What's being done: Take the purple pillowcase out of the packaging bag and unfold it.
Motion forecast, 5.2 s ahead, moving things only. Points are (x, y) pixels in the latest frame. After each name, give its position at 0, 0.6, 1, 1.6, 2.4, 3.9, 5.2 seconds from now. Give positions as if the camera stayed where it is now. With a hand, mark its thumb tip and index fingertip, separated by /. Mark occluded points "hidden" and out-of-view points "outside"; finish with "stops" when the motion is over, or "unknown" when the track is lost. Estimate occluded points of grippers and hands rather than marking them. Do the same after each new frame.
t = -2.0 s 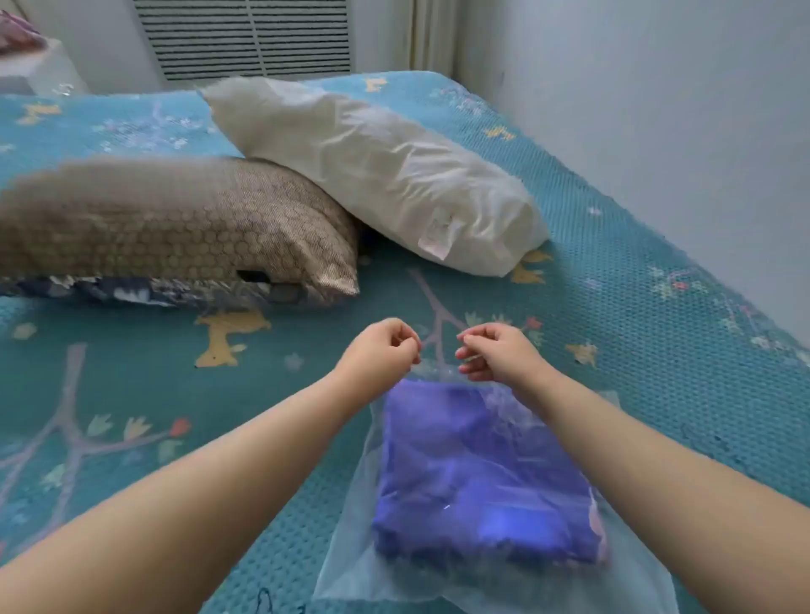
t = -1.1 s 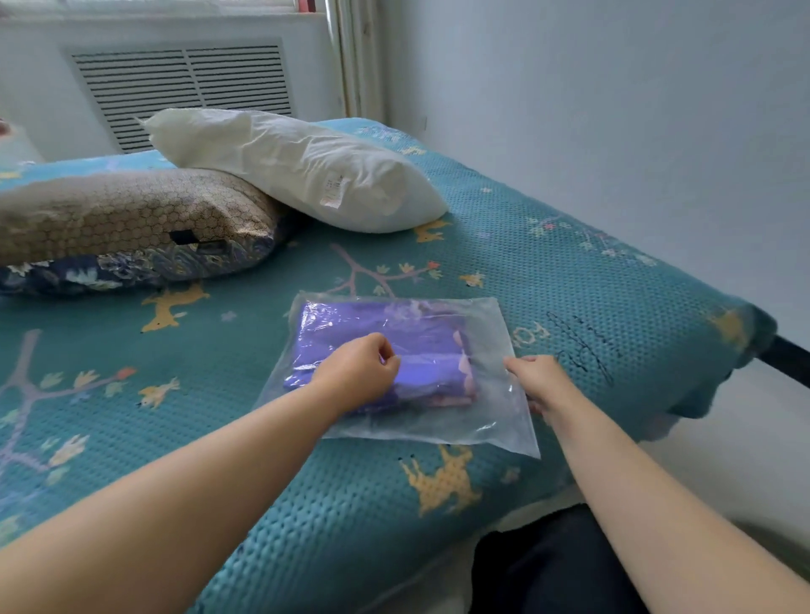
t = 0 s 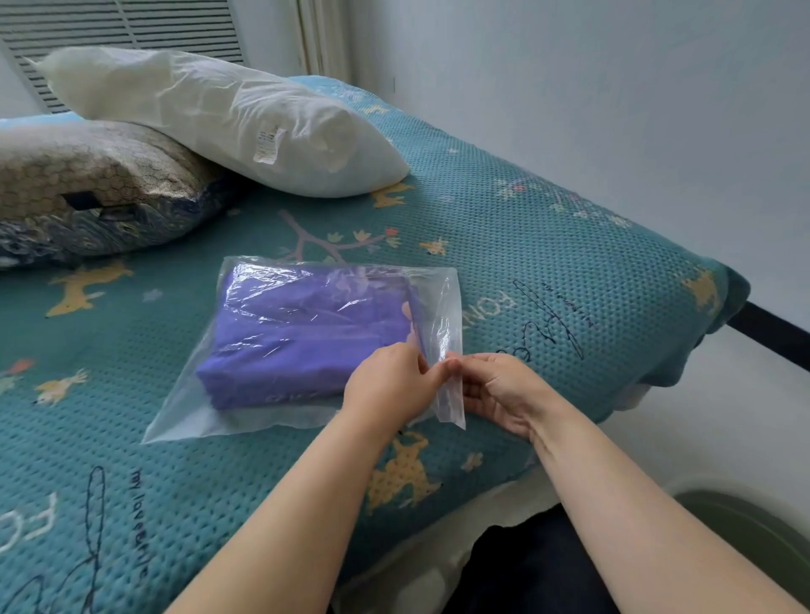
clear plastic packaging bag: (323, 348) (317, 347) (312, 352) (311, 353) (314, 356) (340, 357) (357, 375)
purple floral pillowcase: (310, 335) (310, 335) (310, 335) (310, 335) (310, 335) (310, 335) (553, 338)
left hand: (455, 354)/(417, 379) (444, 345)/(419, 365) (450, 367)/(427, 375) (423, 358)/(416, 365) (438, 348)/(425, 362) (362, 306)/(355, 326) (390, 347)/(365, 325)
right hand: (444, 358)/(438, 370) (441, 340)/(416, 352) (439, 353)/(418, 369) (423, 360)/(423, 370) (439, 343)/(448, 368) (487, 337)/(493, 354) (622, 327)/(627, 327)

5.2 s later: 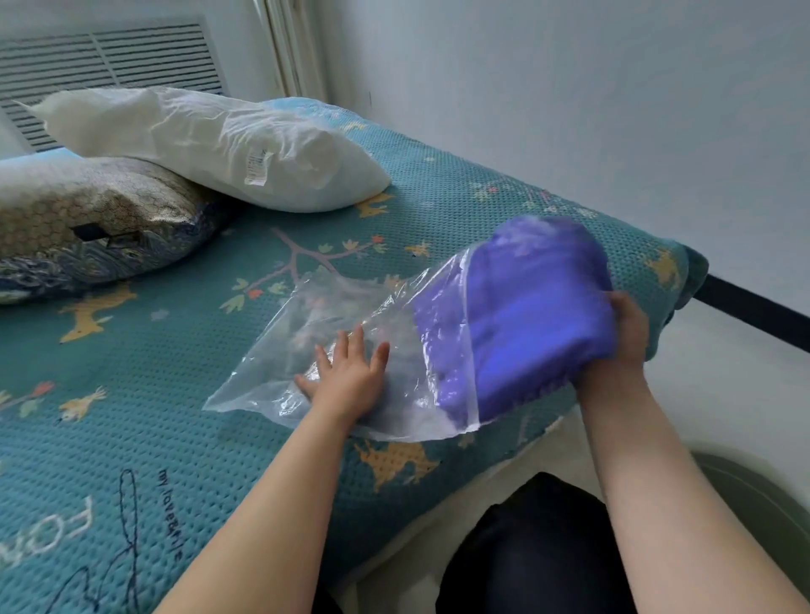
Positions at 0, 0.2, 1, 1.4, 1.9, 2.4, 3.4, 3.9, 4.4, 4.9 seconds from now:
clear plastic packaging bag: (354, 354) (377, 354) (205, 450) (205, 450) (205, 450) (387, 275) (315, 288) stops
purple floral pillowcase: (521, 317) (570, 279) (332, 162) (346, 86) (368, 322) (410, 267) (446, 181) (315, 339) (118, 336) (88, 372)
folded purple floral pillowcase: hidden hidden (340, 307) (321, 251) hidden hidden (483, 246) stops
left hand: (383, 341)/(359, 324) (392, 349)/(359, 326) (223, 288)/(338, 298) (315, 299)/(393, 313) (287, 327)/(271, 311) (316, 289)/(285, 259) (375, 222)/(358, 227) (206, 325)/(225, 329) outside outside
right hand: (578, 301)/(581, 301) (609, 263)/(633, 267) (390, 126)/(371, 80) (420, 58)/outside (437, 335)/(448, 339) (497, 250)/(521, 211) (374, 250)/(383, 256) (292, 337)/(338, 280) (299, 197)/(267, 181) (291, 142)/(257, 115)

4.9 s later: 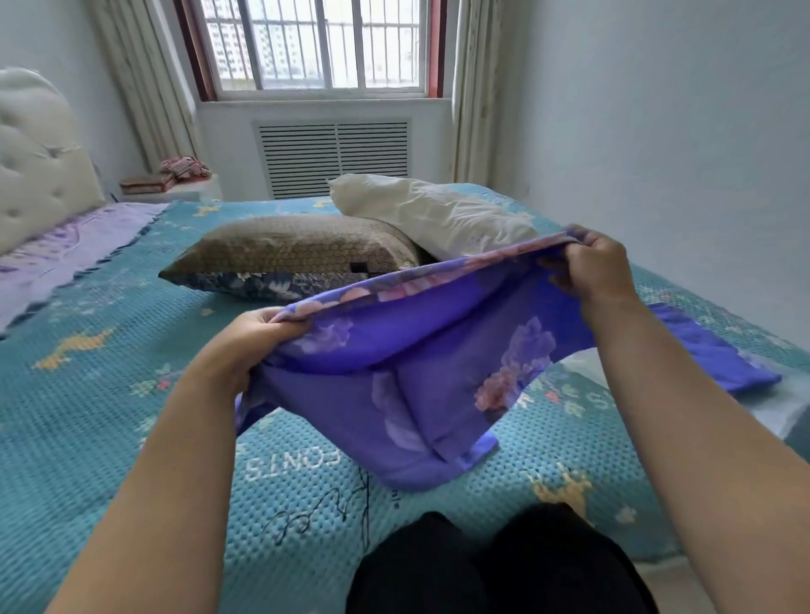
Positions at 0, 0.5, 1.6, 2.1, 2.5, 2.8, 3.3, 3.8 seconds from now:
purple floral pillowcase: (418, 361) (374, 335) (352, 427) (336, 420) (322, 426) (313, 423) (312, 414) (319, 409)
left hand: (314, 326)/(320, 319) (227, 294)/(234, 283) (236, 436)/(170, 425) (172, 405)/(108, 393) (150, 438)/(126, 423) (183, 409)/(177, 391) (296, 337)/(300, 347) (264, 357)/(255, 335)
right hand: (566, 251)/(555, 234) (534, 252)/(523, 242) (447, 406)/(496, 375) (482, 368)/(490, 347) (391, 404)/(418, 408) (378, 409)/(394, 419) (372, 364)/(380, 356) (395, 358)/(400, 370)

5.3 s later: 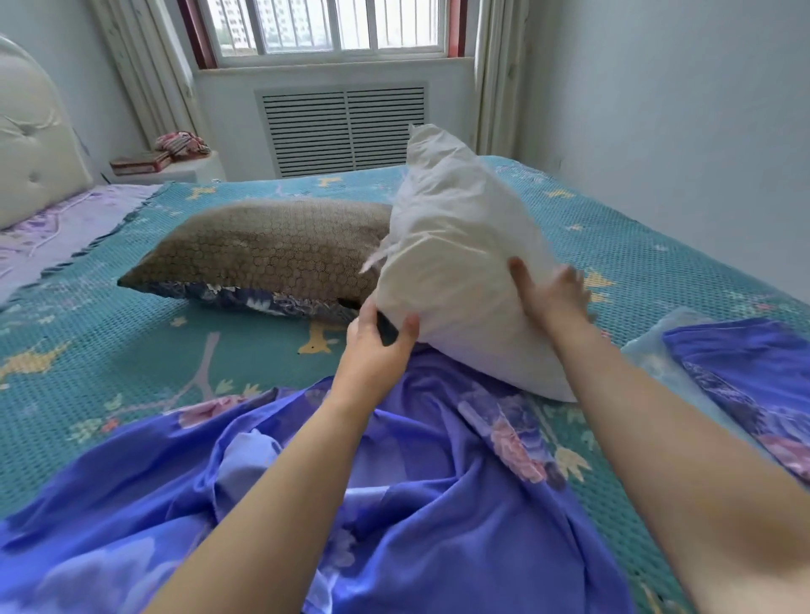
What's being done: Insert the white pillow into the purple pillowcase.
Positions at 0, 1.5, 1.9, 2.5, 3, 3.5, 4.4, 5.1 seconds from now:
purple floral pillowcase: (380, 500) (380, 500) (380, 500) (380, 500) (380, 500) (380, 500) (250, 559) (173, 582)
white pillow: (468, 266) (769, 510) (753, 493) (702, 457) (634, 426) (638, 434) (720, 530) (574, 466)
left hand: (423, 309)/(393, 297) (479, 506)/(456, 425) (432, 470)/(449, 378) (433, 464)/(449, 429) (425, 421)/(441, 393) (427, 432)/(422, 376) (289, 437)/(273, 420) (173, 527)/(187, 513)
right hand: (508, 257)/(557, 273) (472, 525)/(505, 487) (452, 562)/(489, 389) (474, 500)/(474, 461) (456, 461)/(445, 344) (460, 469)/(474, 392) (457, 484)/(453, 431) (340, 404)/(330, 371)

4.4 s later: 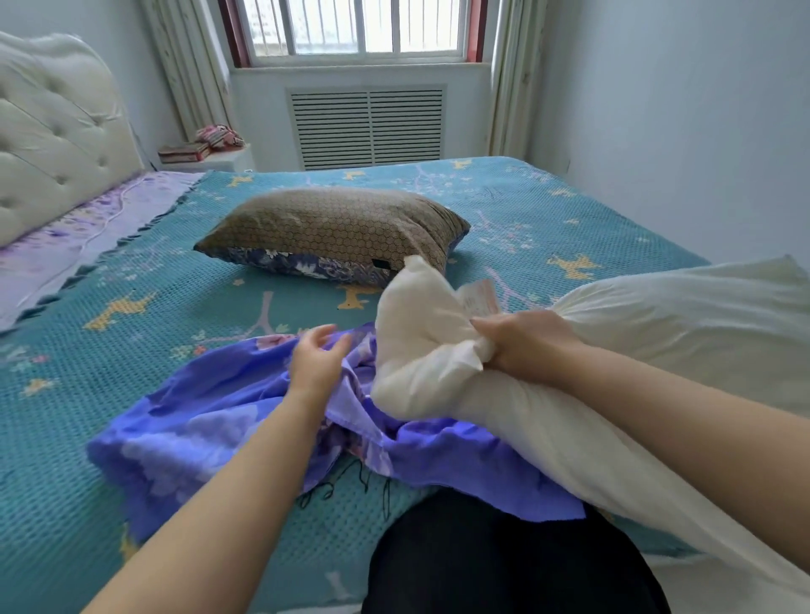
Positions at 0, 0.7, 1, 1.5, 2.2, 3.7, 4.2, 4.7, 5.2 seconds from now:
purple floral pillowcase: (323, 418) (285, 418) (273, 429) (253, 433) (263, 446) (313, 398) (286, 389) (277, 383) (310, 375)
white pillow: (614, 373) (538, 357) (532, 364) (546, 363) (559, 365) (565, 357) (572, 351) (526, 371) (545, 369)
left hand: (353, 338)/(338, 331) (282, 383)/(295, 370) (268, 356)/(285, 351) (267, 362)/(281, 358) (244, 362)/(256, 356) (330, 280)/(343, 293) (392, 319)/(395, 324) (335, 375)/(329, 385) (365, 457)/(368, 382)
right hand: (464, 354)/(462, 329) (388, 316)/(381, 295) (388, 337)/(373, 301) (389, 383)/(386, 372) (406, 422)/(388, 399) (363, 387)/(360, 321) (371, 383)/(369, 358) (364, 450)/(358, 389) (396, 377)/(388, 385)

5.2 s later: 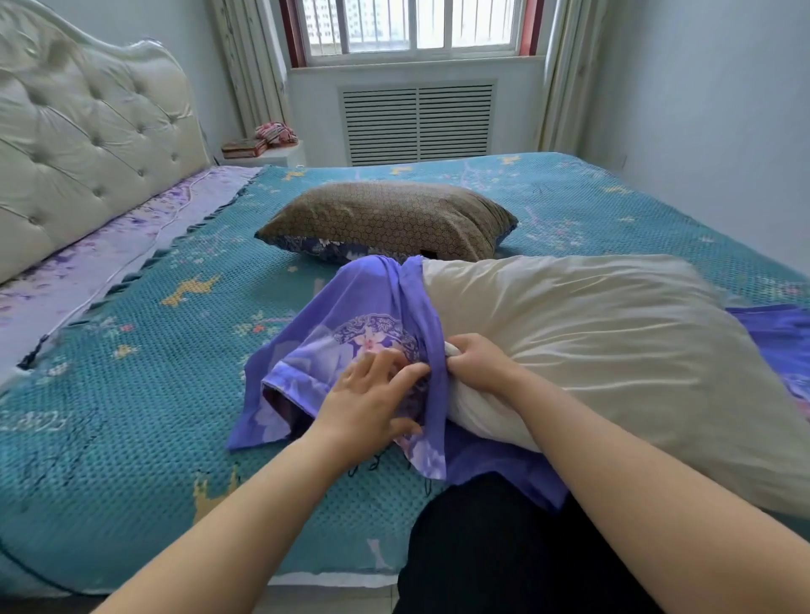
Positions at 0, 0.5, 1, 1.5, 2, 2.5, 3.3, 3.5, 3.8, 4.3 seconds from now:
purple floral pillowcase: (361, 354) (355, 334) (475, 311) (440, 371) (437, 381) (500, 380) (514, 381) (508, 383) (515, 396) (516, 397)
white pillow: (595, 361) (589, 353) (677, 226) (450, 228) (467, 221) (480, 189) (478, 200) (478, 205) (478, 208) (486, 212)
left hand: (412, 432)/(418, 362) (382, 352)/(390, 329) (429, 240)/(450, 233) (350, 390)/(353, 398) (377, 330)/(350, 311) (404, 348)/(396, 356) (430, 260)/(422, 258) (410, 239)/(388, 226) (414, 280)/(369, 258) (426, 415)/(403, 397)
right hand: (444, 360)/(435, 368) (443, 367)/(446, 396) (532, 263)/(551, 257) (486, 332)/(518, 304) (499, 334)/(499, 347) (556, 303)/(564, 305) (569, 281)/(566, 278) (576, 253)/(586, 248) (546, 286)/(583, 256) (573, 407)/(579, 386)

